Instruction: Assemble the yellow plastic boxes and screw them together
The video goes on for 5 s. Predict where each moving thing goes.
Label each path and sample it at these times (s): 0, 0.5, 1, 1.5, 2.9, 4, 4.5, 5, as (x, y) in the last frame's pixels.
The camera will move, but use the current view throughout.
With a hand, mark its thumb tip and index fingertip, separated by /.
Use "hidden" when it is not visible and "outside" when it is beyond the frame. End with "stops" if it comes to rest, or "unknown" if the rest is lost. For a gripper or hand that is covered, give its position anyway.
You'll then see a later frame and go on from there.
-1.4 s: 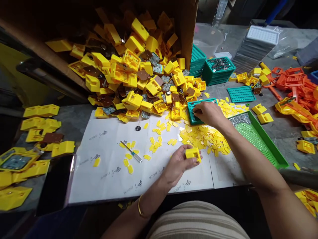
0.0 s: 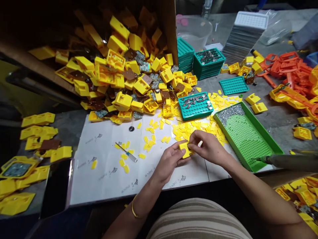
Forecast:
yellow plastic box: (185, 150) (185, 147) (180, 143) (182, 146) (184, 154) (186, 161) (188, 163) (209, 160)
electric screwdriver: (293, 162) (293, 162) (293, 162) (293, 162) (293, 162) (293, 162) (293, 162) outside
flat yellow battery cover: hidden hidden hidden hidden hidden (189, 158) (188, 161) (212, 160)
left hand: (187, 148)/(189, 141) (184, 145)/(186, 139) (181, 141)/(183, 136) (188, 148)/(186, 139) (184, 155)/(182, 147) (182, 158)/(184, 152) (190, 158)/(190, 156) (211, 157)/(212, 156)
right hand: (190, 146)/(190, 145) (189, 105)/(187, 108) (187, 139)/(185, 140) (189, 146)/(189, 148) (188, 160)/(187, 155) (192, 159)/(191, 157) (190, 161)/(187, 161) (284, 164)/(281, 149)

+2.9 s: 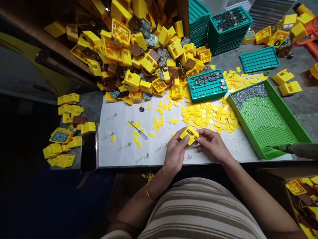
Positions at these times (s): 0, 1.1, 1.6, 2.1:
yellow plastic box: (189, 135) (192, 142) (194, 144) (216, 143)
electric screwdriver: (306, 150) (306, 150) (306, 150) outside
flat yellow battery cover: hidden (195, 140) (193, 142) (219, 143)
left hand: (190, 135)/(188, 128) (188, 139)/(191, 134) (196, 139)/(197, 138) (219, 140)/(220, 140)
right hand: (194, 141)/(193, 136) (198, 140)/(197, 138) (195, 142)/(193, 142) (309, 153)/(309, 136)

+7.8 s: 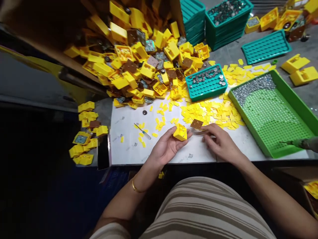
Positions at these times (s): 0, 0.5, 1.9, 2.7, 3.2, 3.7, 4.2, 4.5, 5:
yellow plastic box: (180, 133) (202, 143) (210, 145) (211, 145) (206, 143) (206, 148) (206, 149) (205, 152) (204, 147)
brown circuit board: (197, 124) (215, 131) (215, 131) (214, 132) (213, 133) (213, 139) (210, 140) (213, 147) (219, 143)
small round speaker: hidden hidden (227, 135) (213, 150) (208, 148) hidden hidden hidden hidden
left hand: (176, 128)/(182, 125) (199, 141)/(202, 141) (209, 148)/(210, 138) (215, 153)/(213, 133) (209, 150)/(209, 135) (214, 154)/(210, 138) (214, 155)/(211, 136) (212, 155)/(213, 134) (212, 147)/(210, 141)
right hand: (204, 137)/(198, 132) (223, 142)/(221, 132) (228, 137)/(226, 134) (217, 152)/(215, 152) (217, 156)/(209, 153) (218, 141)/(214, 131) (214, 140)/(210, 135) (213, 141)/(209, 135) (219, 147)/(216, 144)

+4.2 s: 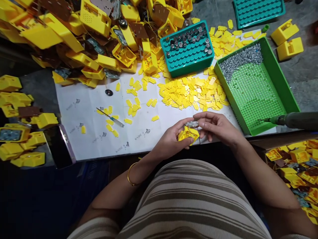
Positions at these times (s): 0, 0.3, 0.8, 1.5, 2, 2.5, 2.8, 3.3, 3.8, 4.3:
brown circuit board: (193, 124) (195, 132) (201, 127) hidden hidden hidden hidden (190, 143) hidden hidden
left hand: (197, 140)/(194, 119) (195, 140)/(195, 118) (195, 132)/(193, 125) (188, 134)/(193, 124) (188, 129)/(196, 123) (189, 133)/(197, 125) (189, 133)/(199, 128) (188, 134)/(199, 129) (186, 131)/(197, 125) (188, 134)/(198, 126)
right hand: (197, 124)/(193, 119) (196, 126)/(191, 119) (201, 131)/(198, 128) (199, 146)/(184, 142) (197, 149)/(187, 144) (196, 150)/(188, 147) (197, 150)/(189, 145) (201, 145)/(192, 137) (199, 147)/(193, 144) (199, 147)/(191, 142)

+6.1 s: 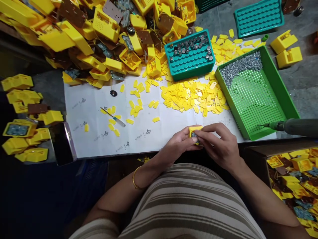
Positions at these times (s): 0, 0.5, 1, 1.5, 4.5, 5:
yellow plastic box: (195, 133) (194, 131) (207, 126) (224, 127) (208, 122) (193, 117)
electric screwdriver: (301, 127) (301, 127) outside outside outside outside
brown circuit board: (195, 136) (194, 132) (208, 126) (224, 127) hidden hidden
left hand: (200, 138)/(204, 128) (199, 134)/(202, 128) (210, 125)/(211, 122) (226, 126)/(226, 126) (207, 128)/(209, 112) (197, 127)/(199, 107)
right hand: (201, 138)/(193, 133) (204, 137)/(200, 135) (307, 128)/outside outside unknown

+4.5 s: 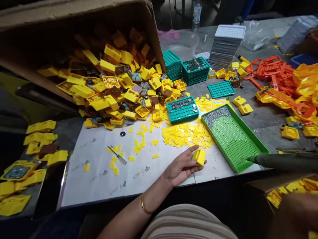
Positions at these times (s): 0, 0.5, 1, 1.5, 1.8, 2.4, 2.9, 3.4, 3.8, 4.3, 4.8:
yellow plastic box: (199, 157) (187, 152) (184, 151) (183, 151) (182, 150) (175, 140) (170, 138) (170, 137) (170, 137) (172, 139) (173, 138)
left hand: (198, 162)/(199, 148) (190, 162)/(191, 144) (186, 159)/(188, 142) (186, 158)/(188, 143) (184, 157)/(186, 142) (179, 146)/(178, 135) (170, 135)/(173, 131) (170, 135)/(173, 131) (171, 136)/(173, 131) stops

